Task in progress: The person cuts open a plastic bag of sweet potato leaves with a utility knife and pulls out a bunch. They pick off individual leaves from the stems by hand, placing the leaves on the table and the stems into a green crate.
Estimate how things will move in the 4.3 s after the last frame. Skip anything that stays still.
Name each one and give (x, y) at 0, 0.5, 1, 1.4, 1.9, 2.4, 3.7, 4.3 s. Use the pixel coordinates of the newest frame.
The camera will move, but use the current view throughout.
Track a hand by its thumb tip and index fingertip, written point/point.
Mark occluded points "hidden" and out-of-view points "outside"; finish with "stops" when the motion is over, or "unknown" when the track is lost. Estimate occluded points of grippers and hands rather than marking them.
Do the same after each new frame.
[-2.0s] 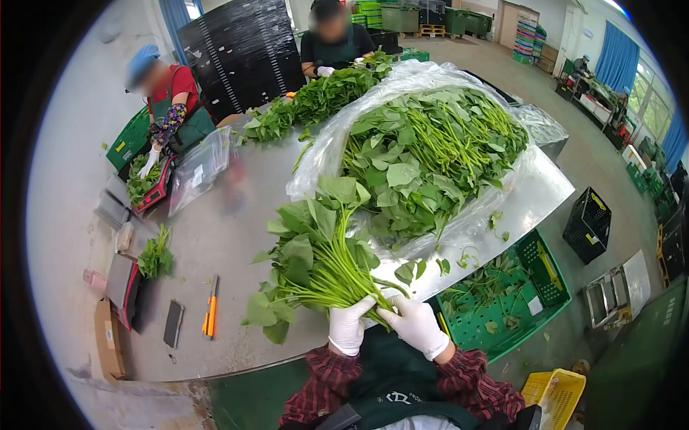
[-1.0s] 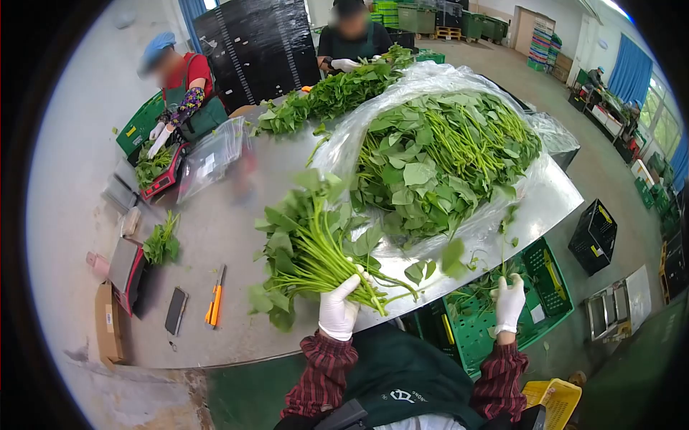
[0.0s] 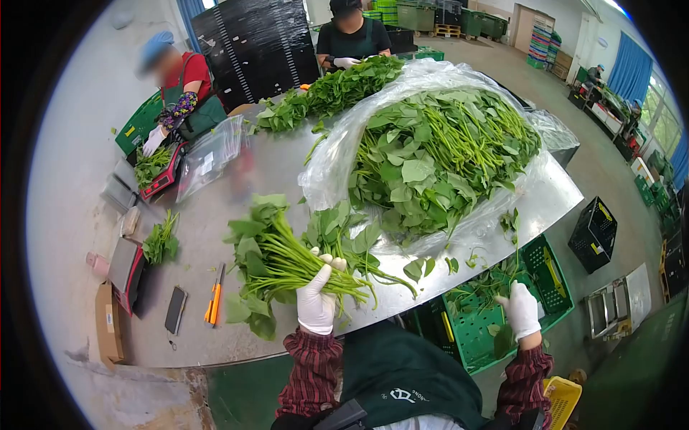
bunch of sweet potato leaves: (282, 267) (330, 257) (342, 258) (348, 258) (360, 255) (383, 263) (399, 274) (384, 257)
left hand: (330, 269)/(319, 255) (386, 284)/(386, 273) (395, 285)/(400, 276) (403, 288)/(406, 279) (414, 290)/(413, 281) (419, 296)/(413, 282) (386, 293)/(385, 280) (335, 266)/(343, 252)
right hand: (494, 295)/(502, 291) (402, 306)/(406, 304) (415, 286)/(420, 290) (411, 308)/(409, 297) (420, 298)/(424, 301) (420, 269)/(413, 252) (450, 280)/(454, 276) (490, 270)/(496, 268)

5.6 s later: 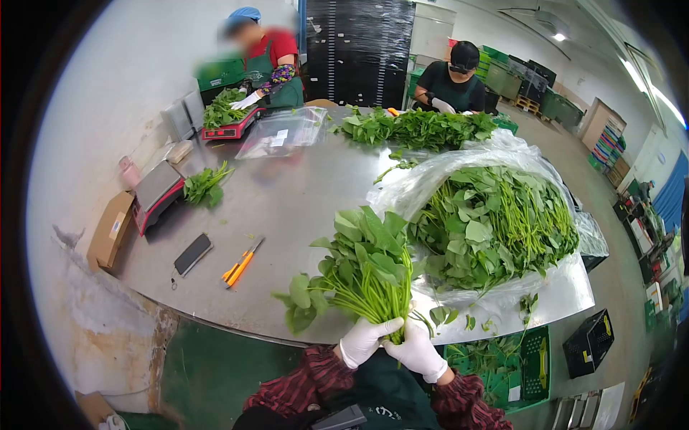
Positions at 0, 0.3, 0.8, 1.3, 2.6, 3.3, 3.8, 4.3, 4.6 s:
bunch of sweet potato leaves: (364, 274) (355, 273) (206, 287) (288, 314) (459, 392) (459, 400) (456, 404) (453, 369) (446, 369)
orange utility knife: (242, 263) (242, 263) (242, 263) (318, 274) (476, 394) (504, 382) (490, 388) (495, 388) (497, 388)
left hand: (399, 322)/(408, 306) (370, 344)/(388, 327) (238, 272)/(237, 269) (316, 290)/(315, 285) (486, 375)/(480, 370) (485, 391)/(485, 389) (481, 388)/(481, 383) (471, 376)/(485, 364) (468, 373)/(479, 360)
right hand: (385, 338)/(392, 319) (379, 341)/(381, 321) (387, 313)/(394, 317) (377, 317)/(380, 320) (477, 395)/(475, 400) (497, 378)/(495, 372) (487, 381)/(491, 380) (492, 381)/(496, 381) (490, 381)/(497, 381)

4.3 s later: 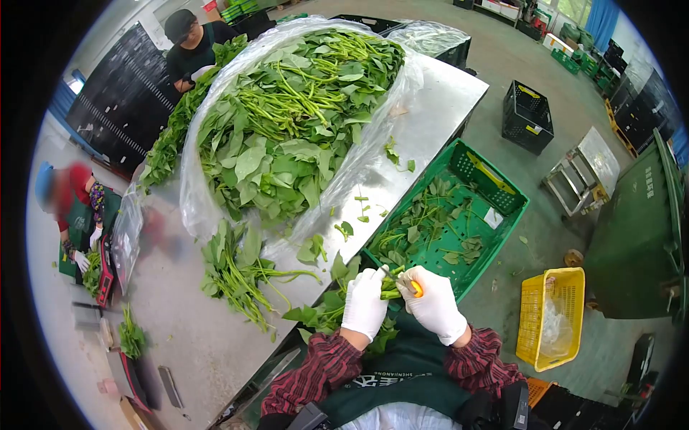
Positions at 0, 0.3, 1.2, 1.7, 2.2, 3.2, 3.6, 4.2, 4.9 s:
bunch of sweet potato leaves: (350, 304) (347, 307) (294, 292) (255, 313) (202, 321) (140, 331) (148, 336) stops
orange utility knife: (415, 287) (417, 285) (465, 278) (429, 291) (372, 299) (262, 302) (193, 332) (183, 355) (197, 355)
leafy sweet potato sprig: hidden hidden hidden hidden hidden hidden hidden (221, 252) (258, 243)
left hand: (384, 289)/(385, 267) (379, 287)/(377, 265) (229, 260)/(238, 263) (174, 297)/(185, 299) (147, 306)/(152, 309) (149, 303)/(134, 288) (236, 342)/(204, 318) (211, 356)/(198, 347) (279, 289)/(278, 277)
right hand: (399, 286)/(405, 283) (398, 287)/(411, 278) (463, 254)/(459, 261) (430, 261)/(428, 270) (379, 272)/(381, 282) (281, 286)/(286, 289) (198, 315)/(208, 306) (249, 281)/(252, 281) (293, 294)/(296, 294)

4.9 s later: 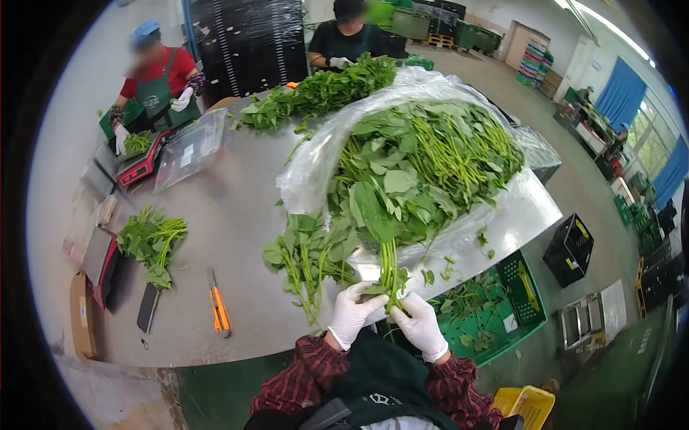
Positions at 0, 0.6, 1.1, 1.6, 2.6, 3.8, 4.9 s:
leafy sweet potato sprig: (385, 253) (373, 299) (357, 279) (374, 277) (407, 274) (318, 266) (315, 235)
left hand: (384, 299)/(384, 288) (417, 317)/(420, 311) (388, 309)/(394, 299) (391, 324)/(395, 298) (401, 325)/(402, 315) (311, 299)/(311, 294) (313, 275)/(314, 273)
right hand: (393, 308)/(393, 309) (458, 290)/(452, 298) (488, 304)/(494, 303) (396, 322)/(398, 320) (474, 301)/(476, 301) (359, 321)/(367, 322) (349, 283)/(352, 282)

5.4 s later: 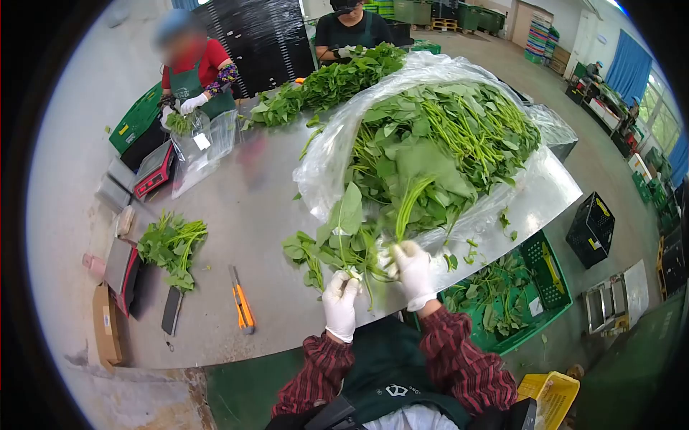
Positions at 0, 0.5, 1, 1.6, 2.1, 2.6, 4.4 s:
leafy sweet potato sprig: (408, 204) (384, 217) (404, 221) (387, 235) (411, 266) (414, 271) (378, 260)
left hand: (354, 278)/(356, 277) (356, 257)/(362, 253) (378, 283)/(375, 282) (381, 259)/(383, 255) (403, 287)/(405, 286) (399, 292)/(405, 288) (380, 264)/(385, 263)
right hand: (393, 249)/(391, 252) (385, 275)/(388, 277) (401, 285)/(411, 292) (393, 308)/(402, 315) (424, 257)/(428, 253) (431, 257)/(434, 256) (441, 314)/(439, 308)

